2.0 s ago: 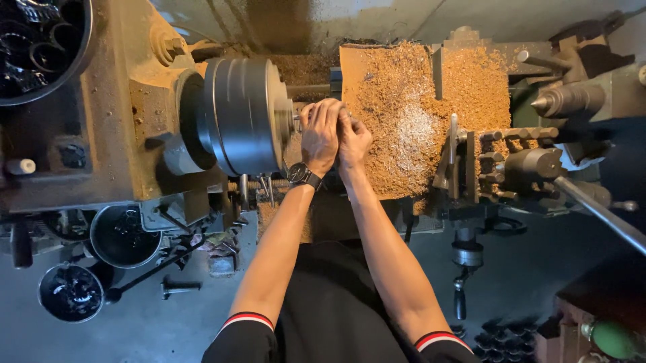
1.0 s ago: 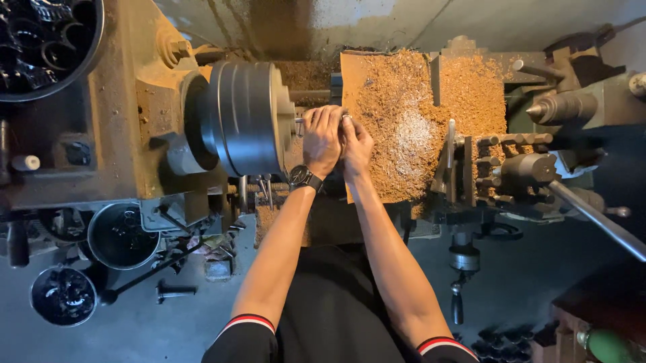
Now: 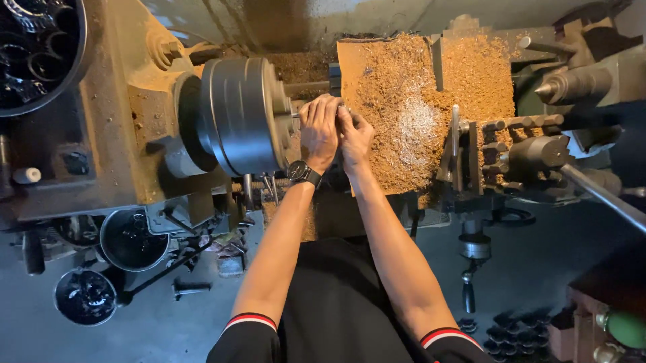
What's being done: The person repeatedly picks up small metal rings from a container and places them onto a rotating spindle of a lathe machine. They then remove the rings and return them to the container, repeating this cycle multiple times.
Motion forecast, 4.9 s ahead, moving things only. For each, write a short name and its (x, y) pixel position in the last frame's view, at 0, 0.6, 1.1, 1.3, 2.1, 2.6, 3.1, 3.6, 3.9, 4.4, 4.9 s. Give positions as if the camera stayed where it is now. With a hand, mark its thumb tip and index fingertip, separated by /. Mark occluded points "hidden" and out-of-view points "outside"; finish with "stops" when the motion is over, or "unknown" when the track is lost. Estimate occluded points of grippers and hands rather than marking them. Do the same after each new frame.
small metal bearing ring: (341, 105) (340, 103) (341, 104) (342, 103) (341, 106) (344, 105) (343, 102) (355, 121) (362, 133) (381, 180) (321, 233)
left hand: (339, 111)/(338, 98) (337, 111)/(337, 97) (339, 112)/(338, 98) (337, 112)/(337, 99) (339, 115)/(338, 100) (339, 113)/(340, 97) (338, 111)/(338, 94) (334, 114)/(337, 94) (344, 160)/(342, 144) (358, 187)/(360, 176) (324, 238)/(317, 226)
right hand: (343, 111)/(336, 113) (343, 107)/(337, 112) (344, 110)/(337, 112) (344, 109)/(337, 111) (345, 109)/(337, 111) (346, 110)/(339, 108) (343, 108)/(337, 109) (344, 106)/(337, 112) (368, 119)/(366, 116) (369, 188)/(390, 169) (366, 218)/(377, 186)

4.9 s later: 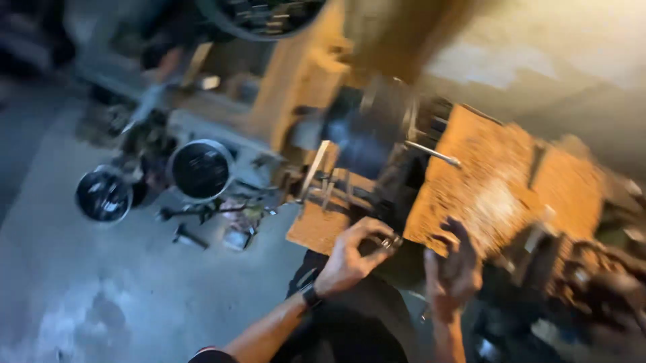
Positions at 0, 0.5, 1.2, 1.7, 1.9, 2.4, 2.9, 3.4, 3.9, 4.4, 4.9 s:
small metal bearing ring: (389, 243) (198, 194) hidden hidden hidden hidden hidden hidden hidden hidden hidden
small metal bearing ring: hidden hidden hidden hidden (262, 6) (419, 224) (435, 223) (434, 165) (433, 160) (440, 161) (439, 158)
left hand: (388, 248)/(388, 236) (210, 191)/(199, 189) (194, 8)/outside outside (275, 35)/(270, 8) (413, 240)/(417, 207) (428, 241)/(443, 231) (430, 177)/(434, 153) (434, 164)/(439, 152) (439, 161)/(445, 149) (439, 161)/(444, 150)
right hand: (431, 248)/(458, 224) (402, 241)/(411, 226) (425, 224)/(438, 212) (461, 240)/(464, 231) (452, 236)/(451, 227) (435, 242)/(428, 230) (434, 232)/(430, 221) (438, 170)/(439, 162) (429, 167)/(422, 163) (437, 164)/(426, 164) (437, 163)/(425, 164)

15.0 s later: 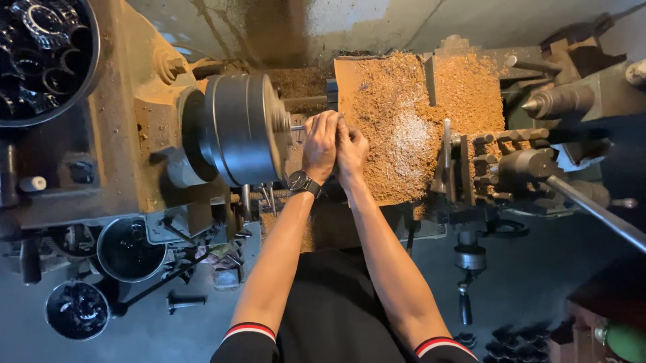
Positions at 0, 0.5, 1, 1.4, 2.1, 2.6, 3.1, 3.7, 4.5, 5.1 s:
small metal bearing ring: (340, 117) (342, 118) (343, 118) (354, 139) (376, 181) (365, 175) (343, 125) stops
left hand: (338, 126)/(340, 111) (339, 127)/(339, 112) (340, 128)/(340, 112) (346, 147)/(338, 125) (358, 191)/(360, 181) (350, 186)/(353, 173) (340, 135)/(339, 115) (339, 125)/(338, 110) stops
right hand: (342, 121)/(335, 125) (347, 122)/(339, 120) (347, 121)/(337, 124) (367, 121)/(358, 128) (370, 188)/(386, 168) (363, 181)/(362, 174) (348, 129)/(340, 122) (348, 124)/(342, 124) (345, 120)/(339, 127) (343, 125)/(337, 123)

